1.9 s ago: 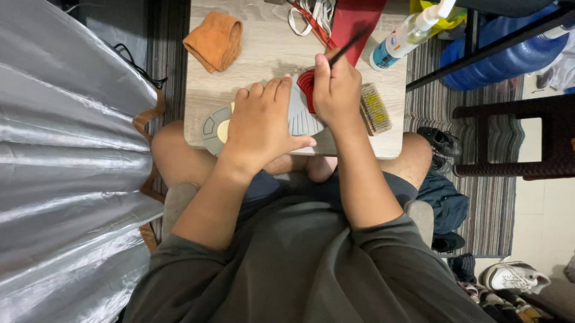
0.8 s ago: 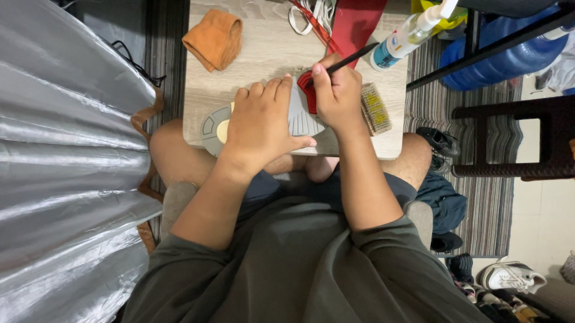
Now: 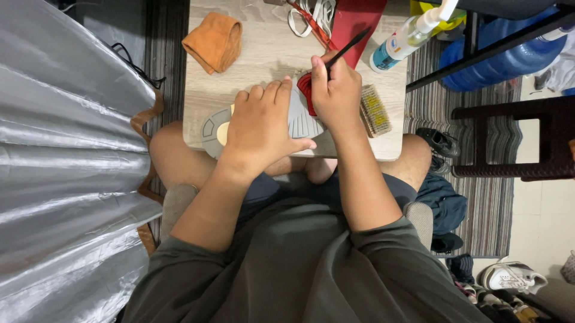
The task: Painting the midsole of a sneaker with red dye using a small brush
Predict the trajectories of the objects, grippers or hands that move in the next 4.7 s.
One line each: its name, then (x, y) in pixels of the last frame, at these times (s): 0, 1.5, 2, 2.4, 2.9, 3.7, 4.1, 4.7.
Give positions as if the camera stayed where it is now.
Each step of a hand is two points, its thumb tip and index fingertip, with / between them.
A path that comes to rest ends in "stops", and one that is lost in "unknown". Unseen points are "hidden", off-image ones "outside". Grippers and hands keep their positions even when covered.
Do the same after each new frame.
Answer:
thin black brush: (337, 57) (316, 66) (336, 57) (341, 57) (358, 53) (326, 58) (323, 56) (316, 67)
right hand: (318, 61)/(320, 66) (302, 69)/(308, 79) (318, 61)/(323, 69) (324, 58)/(329, 71) (331, 55)/(330, 70) (310, 61)/(320, 78) (306, 65)/(310, 74) (299, 72)/(307, 84)

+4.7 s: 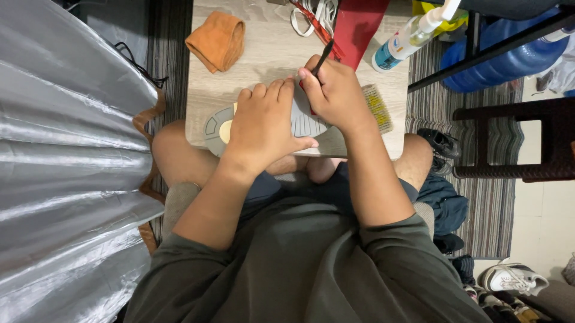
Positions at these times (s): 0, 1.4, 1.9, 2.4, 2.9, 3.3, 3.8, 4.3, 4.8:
thin black brush: (318, 66) (323, 62) (324, 58) (339, 58) (314, 65) (333, 54) (315, 64) (338, 54) (342, 59)
right hand: (302, 71)/(309, 83) (307, 65)/(314, 77) (305, 64)/(315, 75) (319, 61)/(324, 75) (299, 72)/(306, 83) (314, 61)/(324, 79) (300, 73)/(307, 83) (316, 60)/(324, 75) (320, 62)/(329, 78)

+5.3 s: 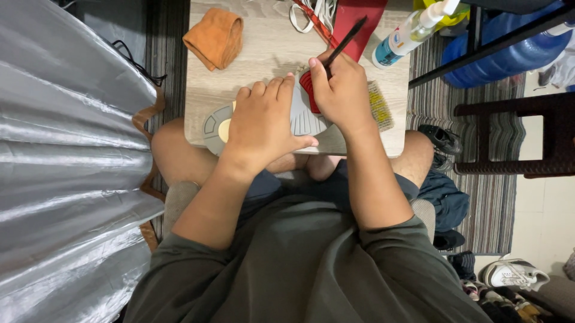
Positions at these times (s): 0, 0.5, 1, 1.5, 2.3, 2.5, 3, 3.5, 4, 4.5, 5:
thin black brush: (336, 53) (341, 51) (346, 54) (335, 55) (373, 59) (369, 60) (367, 63) (352, 55) (347, 52) (318, 69) (337, 46)
right hand: (314, 60)/(314, 66) (317, 60)/(317, 68) (320, 62)/(325, 65) (313, 61)/(320, 65) (350, 55)/(342, 66) (343, 59)/(343, 63) (340, 66)/(338, 71) (328, 65)/(327, 68) (326, 63)/(328, 65) (307, 78)/(307, 83) (317, 62)/(319, 65)

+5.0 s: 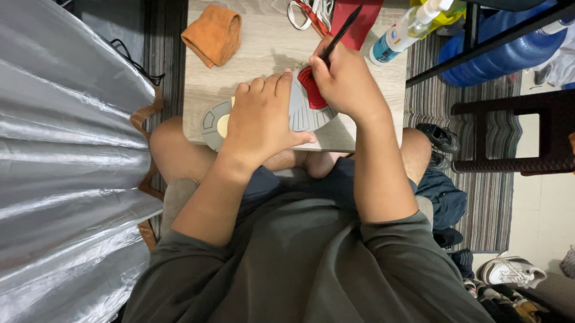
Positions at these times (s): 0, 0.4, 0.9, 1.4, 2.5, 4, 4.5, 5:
sneaker with grey, cream and red sole: (273, 106) (274, 106) (273, 106) (273, 107) (274, 107) (278, 117) (277, 120) (282, 115)
thin black brush: (334, 42) (347, 43) (333, 49) (351, 53) (358, 62) (317, 26) (305, 21) (330, 22)
left hand: (312, 141)/(287, 72) (312, 142)/(287, 72) (312, 142)/(287, 72) (312, 143)/(287, 73) (311, 142)/(289, 75) (294, 155)/(262, 96) (313, 153)/(262, 88) (277, 48)/(277, 30)
right hand: (315, 58)/(317, 62) (326, 59)/(329, 64) (313, 61)/(317, 66) (326, 62)/(329, 67) (330, 68)/(329, 75) (302, 37)/(304, 37) (291, 37)/(294, 38) (302, 35)/(307, 31)

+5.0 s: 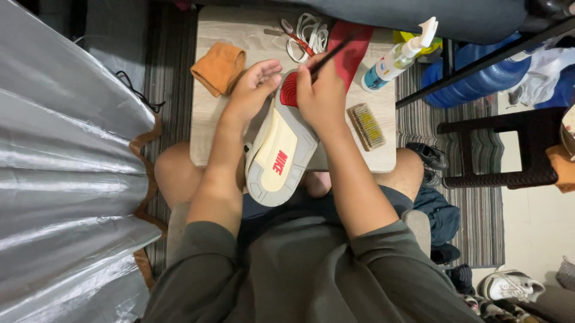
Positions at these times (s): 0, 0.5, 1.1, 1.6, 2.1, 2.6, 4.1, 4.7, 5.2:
thin black brush: (329, 57) (347, 64) (330, 58) (324, 59) (316, 62) (314, 63) (318, 62) (308, 66) (312, 60)
left hand: (280, 79)/(279, 63) (272, 79)/(283, 61) (282, 87)/(290, 64) (283, 90)/(292, 67) (283, 92)/(293, 68) stops
right hand: (304, 68)/(309, 64) (320, 65)/(320, 67) (313, 58)/(312, 66) (306, 62)/(305, 72) (297, 67)/(299, 74) (298, 66)/(301, 71) (303, 67)/(309, 72) (293, 71)/(297, 78) (296, 70)/(302, 74)

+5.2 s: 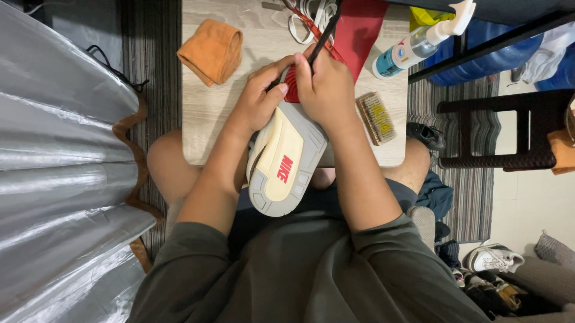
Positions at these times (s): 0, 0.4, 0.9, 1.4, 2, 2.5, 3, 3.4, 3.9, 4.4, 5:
thin black brush: (320, 45) (323, 50) (329, 49) (332, 49) (327, 57) (325, 59) (321, 50) (324, 53) (327, 44) (375, 58) (371, 60)
right hand: (300, 58)/(307, 62) (307, 55)/(310, 61) (311, 55)/(317, 60) (314, 56)/(318, 62) (305, 65)/(305, 70) (304, 66)/(302, 70) (302, 61)/(306, 65) (303, 62)/(306, 66) (312, 58)/(315, 60) (337, 54)/(338, 56) (340, 55)/(340, 63)

